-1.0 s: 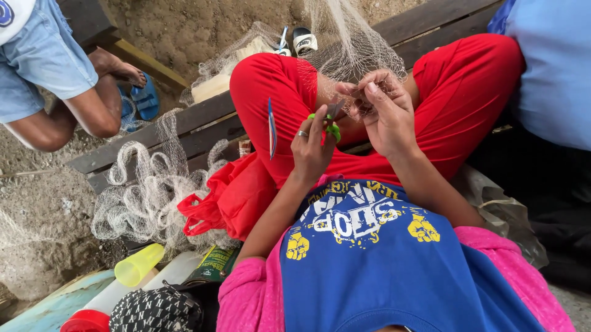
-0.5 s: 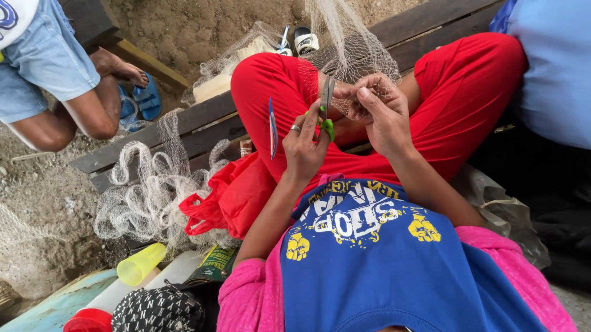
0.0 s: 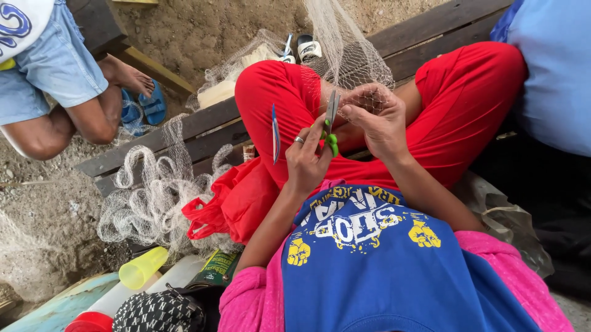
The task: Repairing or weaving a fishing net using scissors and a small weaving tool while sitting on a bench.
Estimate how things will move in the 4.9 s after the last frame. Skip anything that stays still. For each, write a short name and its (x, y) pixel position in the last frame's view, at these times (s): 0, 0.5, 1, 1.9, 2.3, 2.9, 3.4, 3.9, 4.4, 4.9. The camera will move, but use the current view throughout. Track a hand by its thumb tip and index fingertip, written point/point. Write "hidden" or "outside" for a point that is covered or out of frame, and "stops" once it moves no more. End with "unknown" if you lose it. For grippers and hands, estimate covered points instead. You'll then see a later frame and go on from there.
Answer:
green-handled scissors: (331, 123) (326, 127) (316, 124) (304, 126) stops
left hand: (333, 135)/(326, 114) (329, 140)/(321, 119) (314, 134)/(311, 118) (300, 136)/(299, 118) (301, 136)/(299, 118) (297, 139)/(294, 119) (297, 140)/(296, 119) (300, 139)/(296, 120) (301, 140)/(297, 120) (297, 143)/(296, 126)
right hand: (340, 107)/(350, 96) (344, 101)/(352, 82) (345, 99)/(346, 81) (345, 98)/(344, 75) (344, 100)/(344, 76) (341, 101)/(341, 77) stops

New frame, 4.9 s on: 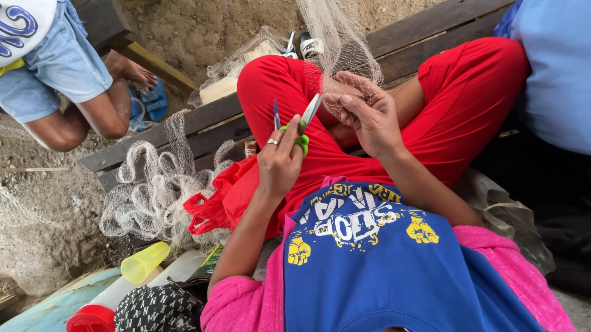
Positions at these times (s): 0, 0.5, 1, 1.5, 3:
green-handled scissors: (304, 124) (194, 132) (203, 126) (207, 140) (207, 140)
blue netting needle: (276, 120) (276, 120) (276, 120) (299, 133) (219, 142)
white mesh fishing net: (346, 59) (360, 53) (389, 49) (393, 44) (280, 95)
left hand: (299, 138)/(299, 121) (197, 143)/(191, 137) (210, 133)/(209, 128) (308, 128)/(311, 127) (230, 131)/(229, 131)
right hand: (340, 98)/(340, 74) (363, 83)/(369, 65) (405, 67)/(407, 62) (426, 70)/(426, 65) (325, 67)/(324, 68)

